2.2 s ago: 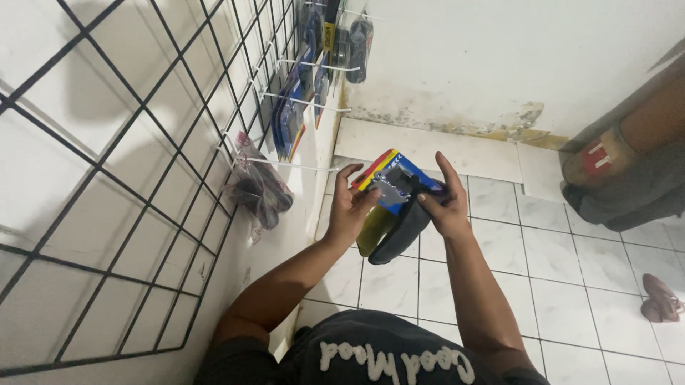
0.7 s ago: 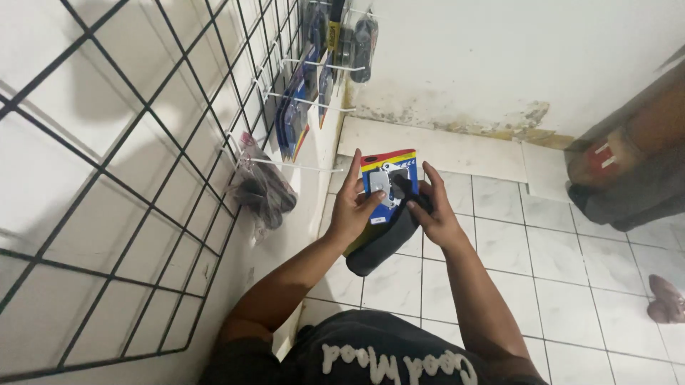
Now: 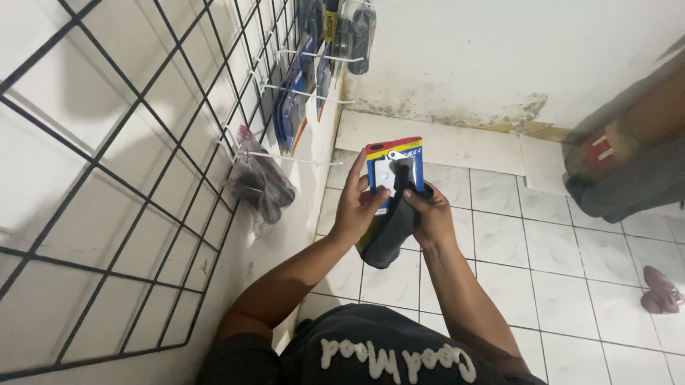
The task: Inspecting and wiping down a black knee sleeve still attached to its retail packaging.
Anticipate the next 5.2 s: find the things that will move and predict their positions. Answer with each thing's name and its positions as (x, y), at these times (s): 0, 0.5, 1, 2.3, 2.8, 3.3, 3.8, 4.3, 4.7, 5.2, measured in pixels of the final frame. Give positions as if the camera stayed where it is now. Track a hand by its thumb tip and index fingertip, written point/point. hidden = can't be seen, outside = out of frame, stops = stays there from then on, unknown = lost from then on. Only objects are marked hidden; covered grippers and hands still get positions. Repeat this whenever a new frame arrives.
blue carded brake pad package: (394, 175) (398, 181) (404, 183) (409, 190) (406, 192) (396, 191) (398, 192) stops
dark grey and yellow cloth: (394, 222) (412, 225) (414, 223) (418, 217) (411, 217) (417, 215) (413, 206) (411, 205) (413, 209) (415, 211)
left hand: (386, 191)/(362, 152) (388, 194)/(370, 150) (390, 196)/(374, 152) (397, 203)/(383, 159) (397, 205)/(381, 162) (394, 202)/(377, 161) (396, 205)/(381, 164) (394, 204)/(379, 162) (396, 206)/(382, 164) (397, 207)/(385, 164)
right hand: (405, 195)/(407, 182) (425, 192)/(422, 180) (429, 183)/(427, 175) (418, 184)/(424, 160) (410, 173)/(432, 154) (406, 175)/(450, 128) (413, 183)/(440, 134) (416, 184)/(437, 134) (417, 184)/(438, 137) (423, 178)/(436, 140)

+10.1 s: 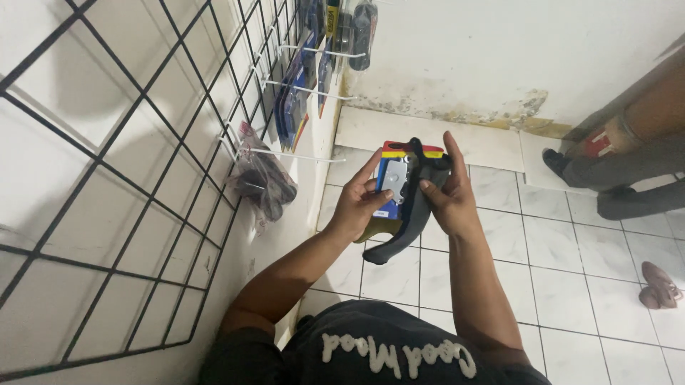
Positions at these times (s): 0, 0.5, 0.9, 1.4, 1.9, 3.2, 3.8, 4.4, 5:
blue carded brake pad package: (405, 182) (404, 180) (405, 180) (405, 179) (407, 178) (420, 197) (402, 177) (409, 180) (411, 172)
dark grey and yellow cloth: (416, 207) (411, 206) (410, 208) (419, 210) (412, 216) (446, 225) (414, 218) (431, 195) (413, 211)
left hand: (392, 195)/(381, 151) (392, 195)/(376, 153) (394, 196)/(377, 154) (392, 193)/(379, 149) (392, 194)/(378, 151) (392, 191)/(402, 193) (382, 178)/(390, 176) (394, 197)/(400, 190) (394, 198)/(399, 180)
right hand: (421, 183)/(447, 135) (409, 191)/(445, 142) (412, 190)/(450, 142) (417, 203)/(440, 137) (406, 203)/(449, 144) (444, 188)/(442, 174) (428, 189)/(428, 179) (434, 176)/(431, 169) (416, 180)/(425, 160)

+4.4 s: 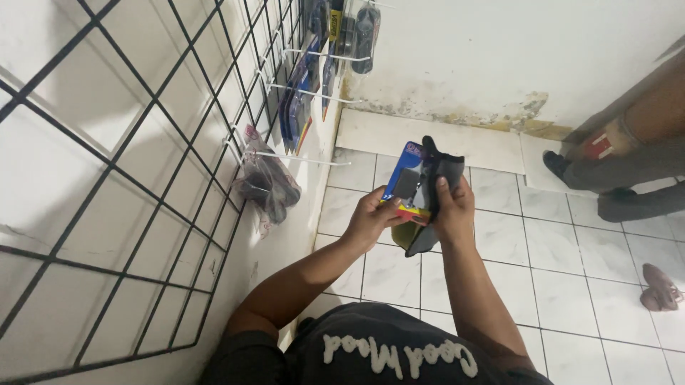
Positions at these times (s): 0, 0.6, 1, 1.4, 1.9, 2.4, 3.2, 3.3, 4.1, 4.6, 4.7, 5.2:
blue carded brake pad package: (412, 184) (414, 176) (416, 180) (417, 175) (414, 174) (415, 173) (416, 170) (417, 170) (420, 179) (418, 176) (421, 180) (427, 205)
dark grey and yellow cloth: (435, 199) (417, 214) (421, 210) (408, 213) (412, 212) (411, 219) (411, 215) (410, 214) (425, 233) (429, 222) (431, 224) (449, 232)
left hand: (398, 200)/(403, 193) (398, 201)/(402, 184) (399, 204)/(403, 186) (396, 205)/(400, 185) (395, 204)/(396, 181) (375, 196)/(402, 177) (371, 201)/(408, 174) (370, 198)/(406, 175) (404, 212)/(394, 164) (400, 207)/(386, 163) (402, 210)/(392, 165) (398, 224)/(419, 180)
right hand: (438, 179)/(435, 172) (419, 184)/(429, 164) (422, 183)/(427, 172) (402, 201)/(418, 179) (402, 200)/(425, 171) (403, 202)/(448, 157) (405, 201)/(450, 152) (401, 203)/(452, 153) (441, 196)/(456, 159) (443, 197)/(440, 183) (449, 195)/(446, 179) (460, 195)/(458, 193)

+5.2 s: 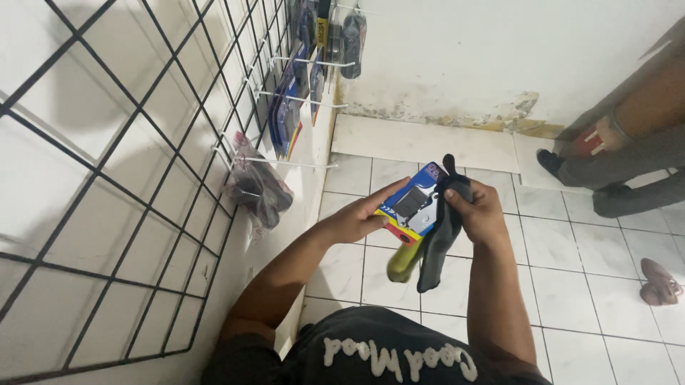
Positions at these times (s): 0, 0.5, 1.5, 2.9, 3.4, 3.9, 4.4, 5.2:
blue carded brake pad package: (415, 202) (399, 180) (404, 193) (405, 200) (398, 187) (411, 195) (399, 173) (391, 162)
dark grey and yellow cloth: (439, 229) (406, 215) (420, 220) (428, 232) (416, 214) (431, 210) (408, 197) (403, 196)
left hand: (387, 223)/(406, 178) (383, 193)/(361, 152) (392, 206)/(379, 158) (395, 211)/(387, 162) (394, 208)/(387, 188) (403, 227)/(398, 187) (389, 212)/(384, 170) (376, 181)/(376, 161)
right hand: (448, 192)/(447, 191) (417, 200)/(425, 175) (427, 192)/(443, 158) (431, 197)/(434, 167) (428, 180)/(434, 159) (436, 164)/(440, 156) (399, 220)/(420, 179) (400, 217)/(379, 210)

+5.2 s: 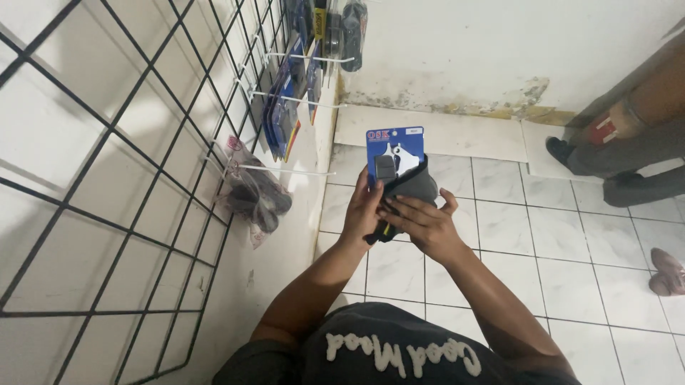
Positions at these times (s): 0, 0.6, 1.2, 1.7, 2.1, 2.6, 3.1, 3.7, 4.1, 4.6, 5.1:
blue carded brake pad package: (395, 163) (387, 161) (393, 164) (382, 162) (382, 162) (383, 164) (389, 171) (402, 166) (410, 159) (398, 153) (411, 163)
dark grey and yellow cloth: (408, 198) (408, 225) (398, 225) (396, 227) (390, 220) (387, 221) (405, 221) (400, 218) (394, 206) (396, 213) (404, 206)
left hand: (379, 182)/(379, 161) (375, 181)/(381, 168) (375, 183)/(389, 176) (365, 180)/(382, 170) (365, 182)/(381, 175) (363, 183)/(378, 174) (368, 184)/(384, 175) (387, 202)/(394, 185) (391, 203)/(399, 188) (389, 205)/(400, 187) (389, 191)/(404, 185)
right hand: (404, 219)/(383, 213) (424, 222)/(413, 192) (418, 229)/(405, 200) (421, 224)/(414, 190) (406, 225)/(396, 193) (397, 229)/(389, 197) (422, 212)/(436, 176) (395, 209)/(393, 178) (392, 206)/(389, 175) (403, 183)/(427, 148) (418, 190)/(434, 168)

